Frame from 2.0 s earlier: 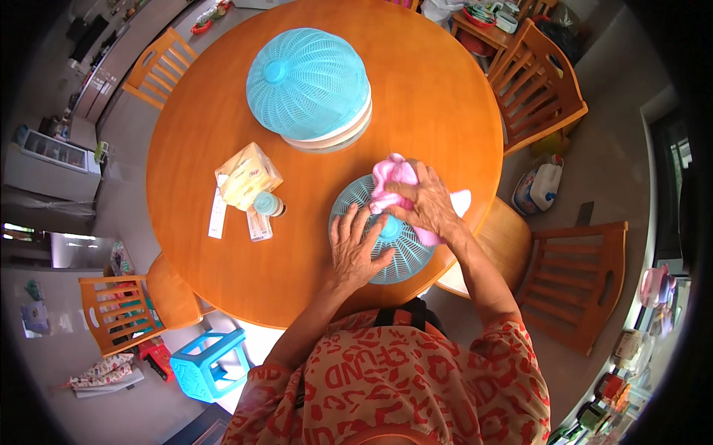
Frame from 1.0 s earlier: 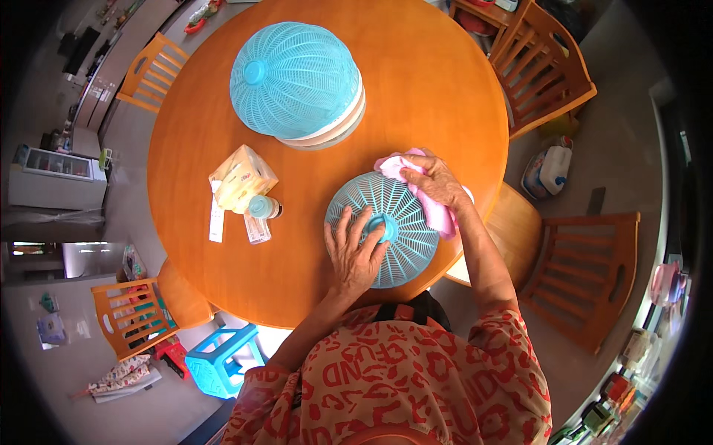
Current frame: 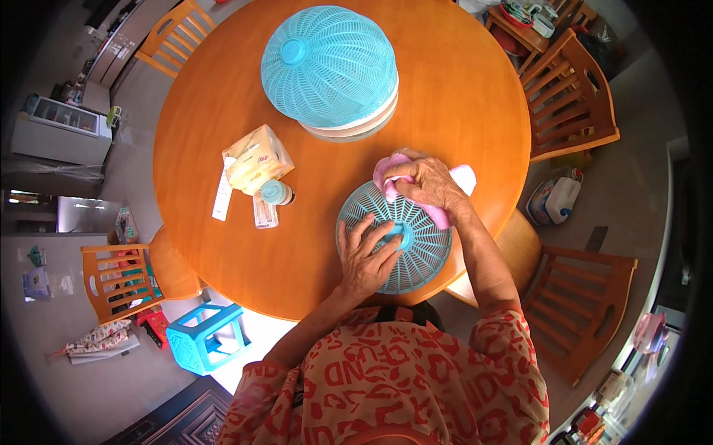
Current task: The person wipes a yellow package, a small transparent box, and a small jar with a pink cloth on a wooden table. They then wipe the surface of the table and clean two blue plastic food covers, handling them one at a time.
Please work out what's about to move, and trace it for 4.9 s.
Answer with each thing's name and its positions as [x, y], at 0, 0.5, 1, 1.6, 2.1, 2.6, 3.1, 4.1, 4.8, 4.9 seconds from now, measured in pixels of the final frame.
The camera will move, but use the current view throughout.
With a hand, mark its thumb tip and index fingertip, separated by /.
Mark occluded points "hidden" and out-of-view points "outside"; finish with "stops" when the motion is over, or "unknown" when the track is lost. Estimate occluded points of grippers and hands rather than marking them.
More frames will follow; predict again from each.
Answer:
pink cloth: [419, 187] [442, 247] [438, 195] [434, 271] [450, 235] [418, 246] [426, 209] [449, 236] [459, 235] [461, 239]
blue plastic mesh food cover: [394, 236] [391, 233] [396, 234] [395, 234] [397, 232] [371, 236] stops
left hand: [399, 252]/[399, 242] [401, 250]/[399, 240] [398, 251]/[395, 241] [393, 244]/[392, 234] [391, 240]/[391, 233] [384, 247]/[371, 214] [386, 244]/[381, 223] [436, 207]/[442, 200] [446, 243]/[449, 221] [443, 239]/[448, 222]
right hand: [397, 191]/[386, 186] [432, 275]/[425, 269] [418, 183]/[414, 177] [425, 272]/[429, 266] [450, 209]/[451, 203] [399, 274]/[400, 261] [409, 175]/[403, 171] [471, 217]/[482, 196] [471, 234]/[457, 218] [469, 240]/[453, 221]

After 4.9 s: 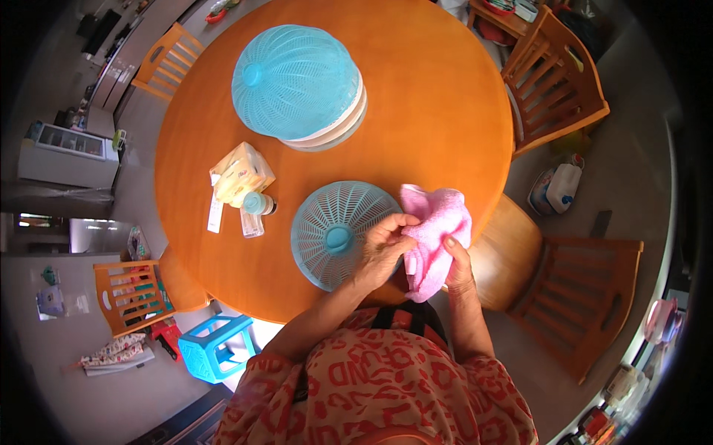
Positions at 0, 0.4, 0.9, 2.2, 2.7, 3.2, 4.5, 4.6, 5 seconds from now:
pink cloth: [433, 236] [429, 224] [383, 202] [410, 240] [400, 237] [384, 227] [392, 255] [391, 247] [390, 212]
blue plastic mesh food cover: [345, 236] [350, 237] [345, 238] [347, 249] stops
left hand: [413, 238]/[416, 220] [351, 245]/[332, 220] [353, 246]/[346, 229] [356, 258]/[351, 243] [356, 263]/[352, 248] [354, 266]/[354, 250] [356, 262]/[314, 224] [357, 263]/[317, 228] [356, 266]/[320, 233]
right hand: [442, 236]/[428, 219] [415, 237]/[435, 205] [370, 203]/[366, 194] [405, 221]/[398, 206] [395, 235]/[381, 218] [390, 245]/[362, 234] [400, 270]/[373, 263] [396, 263]/[373, 253] [368, 194]/[354, 187]

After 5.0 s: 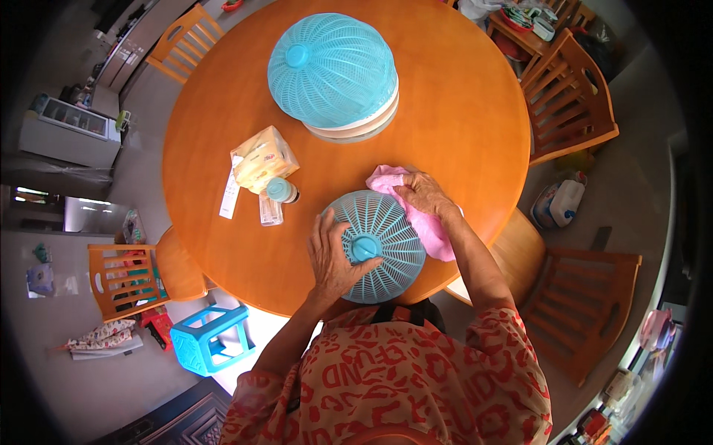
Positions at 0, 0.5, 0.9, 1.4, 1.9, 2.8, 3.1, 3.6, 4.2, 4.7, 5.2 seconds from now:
pink cloth: [414, 209] [436, 255] [417, 225] [417, 234] [397, 216] [412, 236] [423, 226] [421, 234] [424, 220] [418, 247] [421, 232]
blue plastic mesh food cover: [370, 246] [378, 238] [369, 248] [368, 247] [363, 249] [355, 252] [351, 255] [350, 257] [359, 254] [348, 269] [322, 263]
left hand: [380, 261]/[347, 225] [379, 261]/[373, 229] [379, 265]/[372, 240] [378, 260]/[369, 239] [380, 260]/[369, 243] [381, 256]/[371, 240] [383, 256]/[372, 241] [383, 254]/[371, 239] [382, 255]/[369, 236] [392, 246]/[408, 214] [380, 235]/[382, 209]
right hand: [394, 190]/[380, 182] [434, 247]/[432, 233] [411, 233]/[396, 218] [414, 250]/[407, 244] [381, 215]/[370, 206] [403, 250]/[407, 231] [415, 204]/[400, 184] [405, 251]/[411, 245] [404, 196]/[407, 179] [422, 257]/[435, 223] [419, 328]/[423, 327]

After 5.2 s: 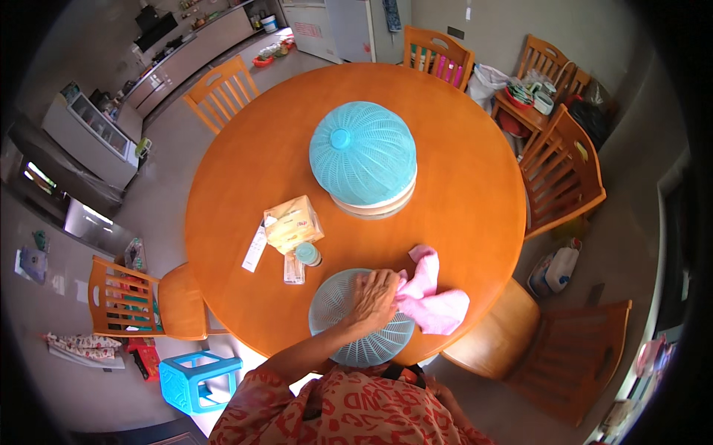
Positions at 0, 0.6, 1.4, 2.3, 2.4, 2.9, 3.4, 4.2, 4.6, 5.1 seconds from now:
pink cloth: [428, 298] [391, 309] [391, 283] [378, 271] [371, 267] [349, 287] [406, 277] [411, 300] [436, 311] [453, 292]
blue plastic mesh food cover: [361, 317] [361, 317] [357, 319] [343, 321] [341, 321] [349, 318] [355, 314] [350, 318] [351, 317] [372, 299]
left hand: [392, 301]/[395, 278] [365, 298]/[356, 270] [358, 298]/[348, 276] [351, 319]/[328, 291] [355, 317]/[328, 288] [352, 324]/[328, 296] [346, 324]/[322, 292] [361, 328]/[352, 317] [356, 326]/[346, 320] [364, 310]/[355, 303]
right hand: [418, 389]/[421, 389] [386, 315]/[384, 284] [376, 305]/[367, 287] [359, 266]/[375, 260] [352, 264]/[366, 257] [358, 313]/[343, 309] [398, 279]/[389, 264] [408, 296]/[412, 280] [429, 301]/[437, 288] [453, 285]/[467, 269]

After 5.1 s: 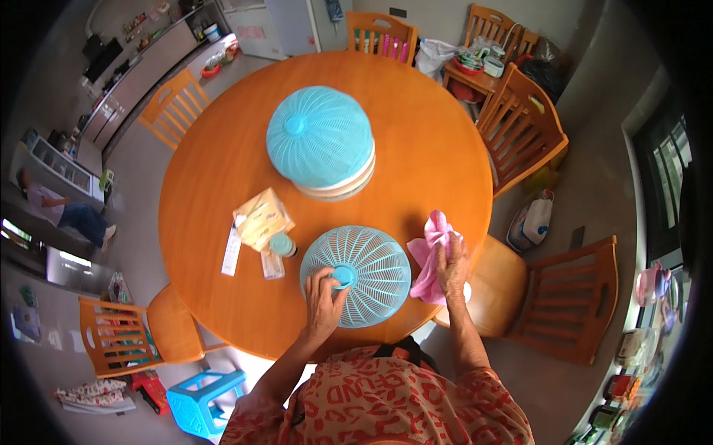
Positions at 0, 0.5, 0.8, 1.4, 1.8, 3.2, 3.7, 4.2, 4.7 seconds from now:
pink cloth: [435, 258] [430, 268] [431, 258] [434, 256] [437, 256] [436, 254] [411, 268] [406, 268] [400, 247]
blue plastic mesh food cover: [355, 276] [424, 180] [424, 164] stops
blue plastic mesh food cover: [319, 137] [319, 137] [319, 137] [318, 142] [321, 139] [366, 286] [365, 289] stops
left hand: [350, 289]/[339, 283] [427, 185]/[424, 174] [435, 160]/[428, 147] [298, 140]/[278, 136] [302, 129]/[287, 128] [375, 296]/[356, 280] [373, 297]/[367, 275] [375, 296]/[367, 276] [376, 299]/[369, 281]
right hand: [433, 251]/[443, 233] [424, 274]/[426, 254] [426, 266]/[428, 244] [430, 263]/[433, 241] [433, 258]/[437, 239] [443, 245]/[450, 225] [385, 288]/[386, 268] [388, 288]/[386, 271] [358, 241]/[354, 238]

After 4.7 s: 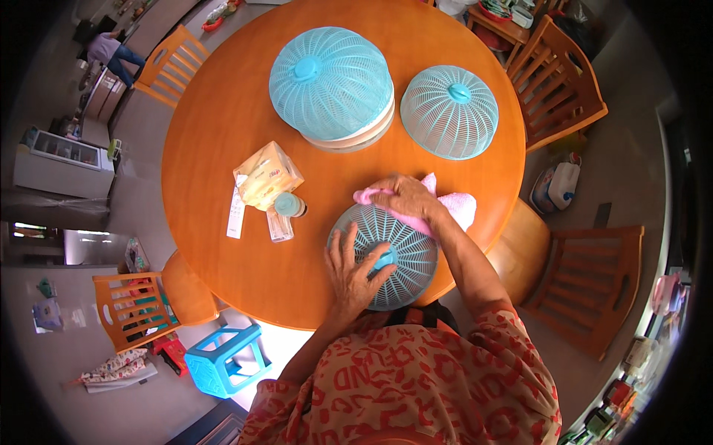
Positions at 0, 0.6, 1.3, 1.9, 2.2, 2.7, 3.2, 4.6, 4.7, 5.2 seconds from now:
pink cloth: [421, 208] [428, 234] [430, 219] [428, 271] [432, 250] [411, 296] [437, 249] [408, 277] [413, 268] [430, 236]
blue plastic mesh food cover: [382, 256] [378, 253] [382, 253] [383, 252] [384, 249] [385, 247] [381, 252] [379, 246] [380, 242] [382, 232]
left hand: [393, 267]/[385, 247] [393, 266]/[384, 246] [394, 265]/[384, 247] [388, 261]/[381, 241] [387, 259]/[384, 238] [384, 256]/[385, 234] [381, 267]/[376, 237] [380, 257]/[374, 231] [384, 257]/[373, 228] [383, 242]/[377, 216]
right hand: [374, 200]/[369, 195] [406, 252]/[404, 231] [397, 205]/[390, 188] [405, 281]/[407, 258] [415, 223]/[421, 205] [390, 304]/[390, 287] [417, 228]/[423, 211] [400, 291]/[410, 265] [401, 280]/[407, 255] [410, 239]/[410, 219]

